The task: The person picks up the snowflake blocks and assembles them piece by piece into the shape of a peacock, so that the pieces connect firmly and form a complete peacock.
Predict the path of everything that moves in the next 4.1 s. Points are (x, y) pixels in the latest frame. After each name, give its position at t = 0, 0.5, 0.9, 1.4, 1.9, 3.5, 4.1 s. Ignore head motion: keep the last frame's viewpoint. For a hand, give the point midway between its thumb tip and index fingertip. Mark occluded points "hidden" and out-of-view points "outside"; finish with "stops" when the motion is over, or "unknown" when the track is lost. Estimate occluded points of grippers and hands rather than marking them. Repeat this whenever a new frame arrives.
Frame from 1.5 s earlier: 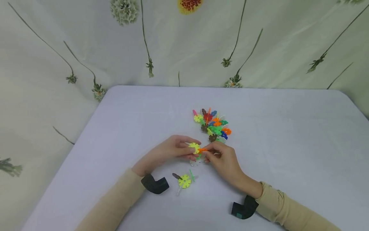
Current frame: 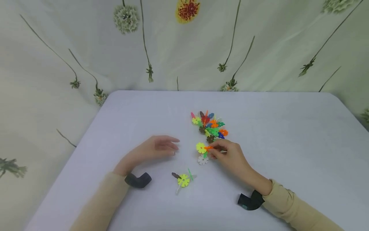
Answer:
large multicolored snowflake block assembly: (210, 127) (210, 127) (210, 129) (210, 129) (210, 127) (183, 126) (184, 130)
yellow, orange, green and white block cluster: (204, 153) (208, 158) (212, 163) (211, 163) (197, 162) (197, 162) (206, 156)
orange snowflake disc: (224, 132) (224, 132) (224, 134) (224, 133) (223, 133) (185, 135) (181, 141)
left hand: (171, 149) (173, 150) (191, 128) (195, 135) (193, 134) (178, 125) (178, 128)
right hand: (201, 151) (205, 155) (209, 161) (207, 161) unknown

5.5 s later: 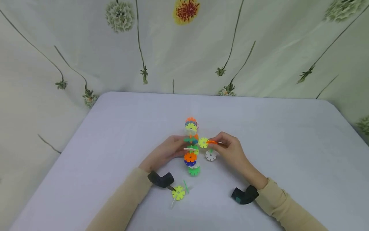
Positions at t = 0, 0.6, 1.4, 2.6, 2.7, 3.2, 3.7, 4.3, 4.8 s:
large multicolored snowflake block assembly: (192, 145) (193, 147) (195, 150) (201, 149) (201, 149) (202, 149) (202, 149) (200, 150) (199, 151)
yellow, orange, green and white block cluster: (209, 147) (208, 149) (208, 152) (213, 149) (213, 149) (215, 149) (214, 151) (212, 154) (212, 154)
orange snowflake disc: (190, 157) (192, 160) (183, 174) (176, 180) (175, 178) (175, 163) (195, 159) (195, 162) (196, 165)
left hand: (187, 141) (187, 143) (188, 147) (171, 181) (170, 179) (168, 161) (183, 163) (184, 164) (185, 167)

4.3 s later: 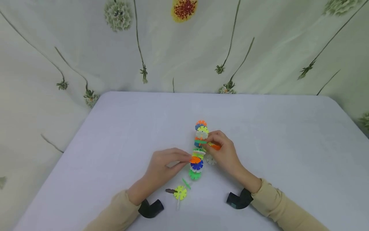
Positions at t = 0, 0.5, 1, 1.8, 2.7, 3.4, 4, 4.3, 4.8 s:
green, yellow, brown and white block cluster: (180, 192) (180, 192) (180, 192) (180, 192) (181, 191) (175, 174) (185, 155) stops
orange snowflake disc: (195, 160) (196, 163) (196, 162) (197, 161) (203, 157) (204, 157) (208, 161) (208, 162) (206, 165)
left hand: (183, 162) (184, 164) (184, 164) (182, 163) (179, 184) (164, 167) (173, 151) (177, 151) (178, 150)

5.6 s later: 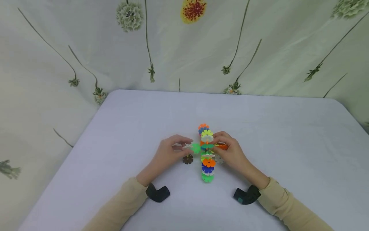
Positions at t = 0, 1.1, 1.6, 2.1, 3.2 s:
large multicolored snowflake block assembly: (207, 151) (205, 153) (204, 152) (199, 147) (208, 132)
yellow, orange, green and white block cluster: (220, 151) (218, 152) (218, 151) (213, 147) (210, 125)
green, yellow, brown and white block cluster: (190, 152) (191, 152) (191, 151) (188, 146) (206, 148)
orange snowflake disc: (209, 163) (208, 167) (205, 163) (200, 157) (226, 136)

